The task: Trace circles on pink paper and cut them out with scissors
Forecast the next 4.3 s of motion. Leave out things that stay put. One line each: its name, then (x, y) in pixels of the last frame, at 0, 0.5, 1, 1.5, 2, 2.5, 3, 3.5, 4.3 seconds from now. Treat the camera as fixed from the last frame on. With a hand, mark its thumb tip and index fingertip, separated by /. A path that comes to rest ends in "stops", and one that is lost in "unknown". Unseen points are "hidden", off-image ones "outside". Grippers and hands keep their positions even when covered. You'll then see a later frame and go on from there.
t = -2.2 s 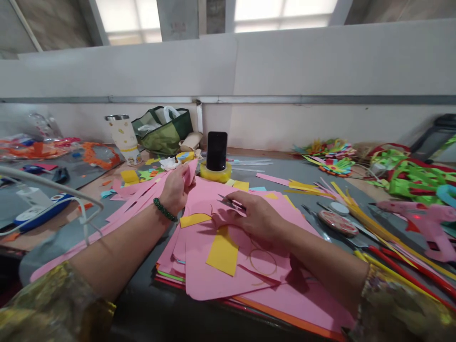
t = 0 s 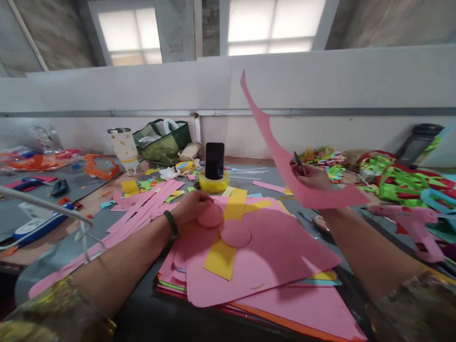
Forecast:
small scissors (thread snips): (299, 165) (282, 176) (272, 176) (274, 178) (250, 193) (259, 186) (238, 219) stops
pink paper sheet with traced circles: (285, 163) (250, 184) (225, 182) (233, 185) (201, 180) (202, 188) (198, 187) (199, 188) (196, 190)
left hand: (214, 200)/(212, 198) (231, 209)/(229, 208) (207, 183)/(214, 193) (232, 202)/(225, 206) (225, 188)/(221, 187) (225, 189)/(223, 193) (216, 181)/(217, 185) (222, 185)/(225, 188) (223, 185)/(225, 190)
right hand: (284, 170)/(285, 175) (265, 171)/(263, 175) (251, 180)/(256, 183) (251, 177)/(261, 185) (243, 187)/(243, 199) (253, 180)/(247, 195) (233, 197)/(231, 221) stops

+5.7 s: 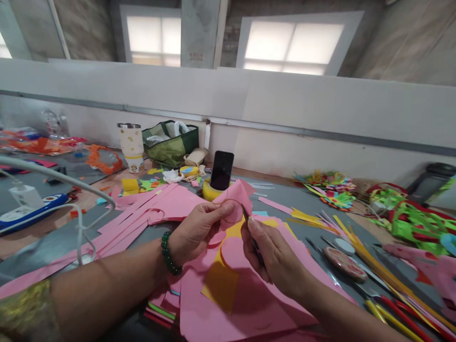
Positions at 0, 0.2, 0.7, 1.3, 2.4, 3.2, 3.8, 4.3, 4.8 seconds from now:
small scissors (thread snips): (252, 237) (253, 238) (256, 237) (259, 239) (260, 238) (261, 231) (253, 225) (251, 225) (251, 229)
left hand: (239, 203)/(234, 219) (239, 204)/(233, 219) (238, 208)/(232, 225) (241, 213)/(232, 230) (241, 215)/(225, 232) (242, 215)/(230, 226) (243, 219)/(235, 230) (244, 222)/(237, 233) (245, 228)/(229, 238)
right hand: (247, 216)/(251, 248) (247, 218)/(252, 249) (249, 217)/(255, 249) (252, 220)/(259, 252) (252, 219)/(263, 253) (261, 218)/(258, 243) (252, 218)/(253, 241) (252, 220)/(256, 243) (253, 224)/(261, 248)

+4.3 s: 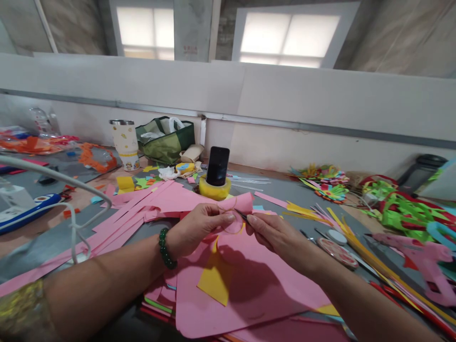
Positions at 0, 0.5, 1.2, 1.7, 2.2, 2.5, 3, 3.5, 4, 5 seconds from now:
small scissors (thread snips): (246, 219) (246, 223) (244, 226) (243, 228) (241, 228) (263, 232) (244, 228) (240, 229) (238, 232) (233, 238)
pink paper sheet with traced circles: (199, 198) (201, 199) (203, 202) (202, 203) (203, 201) (205, 201) (208, 201) (206, 202) (206, 204) (204, 211)
left hand: (239, 215)/(232, 226) (240, 221)/(224, 232) (241, 232)/(227, 238) (242, 237)/(227, 245) (242, 239)/(236, 247) (232, 227)/(224, 233) (240, 232)/(244, 224) (239, 241)/(243, 229) (238, 250)/(240, 237) (230, 259)/(229, 248)
right hand: (247, 214)/(251, 236) (248, 218)/(256, 241) (245, 224)/(252, 247) (243, 227)/(250, 249) (241, 226)/(246, 247) (263, 227)/(259, 245) (245, 224)/(247, 238) (241, 225)/(240, 237) (240, 231)/(236, 241) (238, 238)/(231, 244)

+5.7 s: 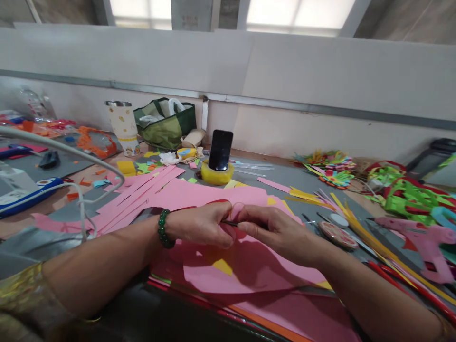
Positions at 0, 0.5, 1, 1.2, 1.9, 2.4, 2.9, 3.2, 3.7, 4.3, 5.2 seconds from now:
small scissors (thread snips): (235, 223) (249, 212) (264, 199) (255, 197) (250, 199) (249, 199) (249, 199) (246, 201) (244, 203) (244, 203) (243, 208)
pink paper sheet with traced circles: (207, 196) (206, 191) (221, 195) (221, 194) (219, 193) (219, 193) (219, 193) (219, 192) (220, 188) stops
small pink paper circle: hidden hidden (237, 195) (235, 196) (236, 198) (236, 199) (236, 199) (235, 203) (234, 206) (233, 207) (233, 209)
left hand: (230, 243)/(233, 232) (242, 239)/(244, 217) (243, 195)/(236, 202) (241, 194)/(240, 200) (241, 194)/(242, 200) (241, 194)/(241, 200) (242, 196)/(235, 205) (242, 199)/(232, 207) (244, 203)/(235, 212) (242, 206)/(234, 215) (242, 210)/(237, 220)
right hand: (239, 223)/(233, 231) (233, 223)/(238, 231) (256, 186)/(248, 203) (256, 188)/(254, 207) (251, 192)/(255, 214) (251, 194)/(256, 215) (249, 195)/(252, 213) (249, 196)/(252, 214) (246, 199)/(250, 217) stops

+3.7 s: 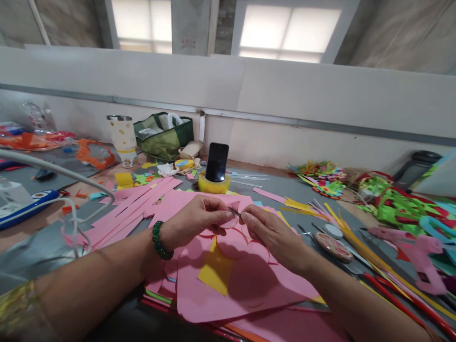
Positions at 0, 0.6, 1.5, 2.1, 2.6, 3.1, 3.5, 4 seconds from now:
small scissors (thread snips): (239, 215) (239, 215) (238, 220) (236, 224) (248, 203) (261, 208) (278, 191) (268, 197)
pink paper sheet with traced circles: (216, 200) (215, 200) (214, 200) (213, 201) (222, 207) (226, 212) (243, 203) (212, 180)
small pink paper circle: (229, 219) (227, 220) (227, 222) (226, 227) (223, 232) (210, 236) (208, 240) (208, 240)
left hand: (239, 215)/(230, 224) (237, 218)/(230, 227) (237, 223)/(232, 232) (233, 233)/(234, 240) (229, 234)/(222, 243) (208, 238)/(210, 241) (225, 200)/(218, 209) (236, 206)/(227, 225)
right hand: (241, 211)/(245, 229) (240, 212)/(247, 229) (241, 214)/(247, 230) (239, 219)/(243, 235) (251, 201)/(250, 216) (249, 219)/(259, 205) (261, 198)/(270, 201) (247, 197)/(255, 208)

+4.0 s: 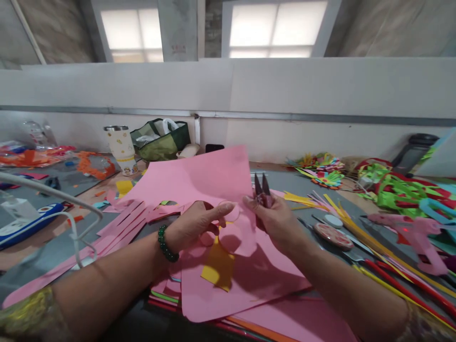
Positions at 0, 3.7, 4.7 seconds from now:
small scissors (thread snips): (262, 193) (229, 236) (234, 238)
pink paper sheet with traced circles: (207, 181) hidden (189, 190)
right hand: (242, 194)/(251, 205) (232, 212)/(222, 224) (232, 211)/(229, 236)

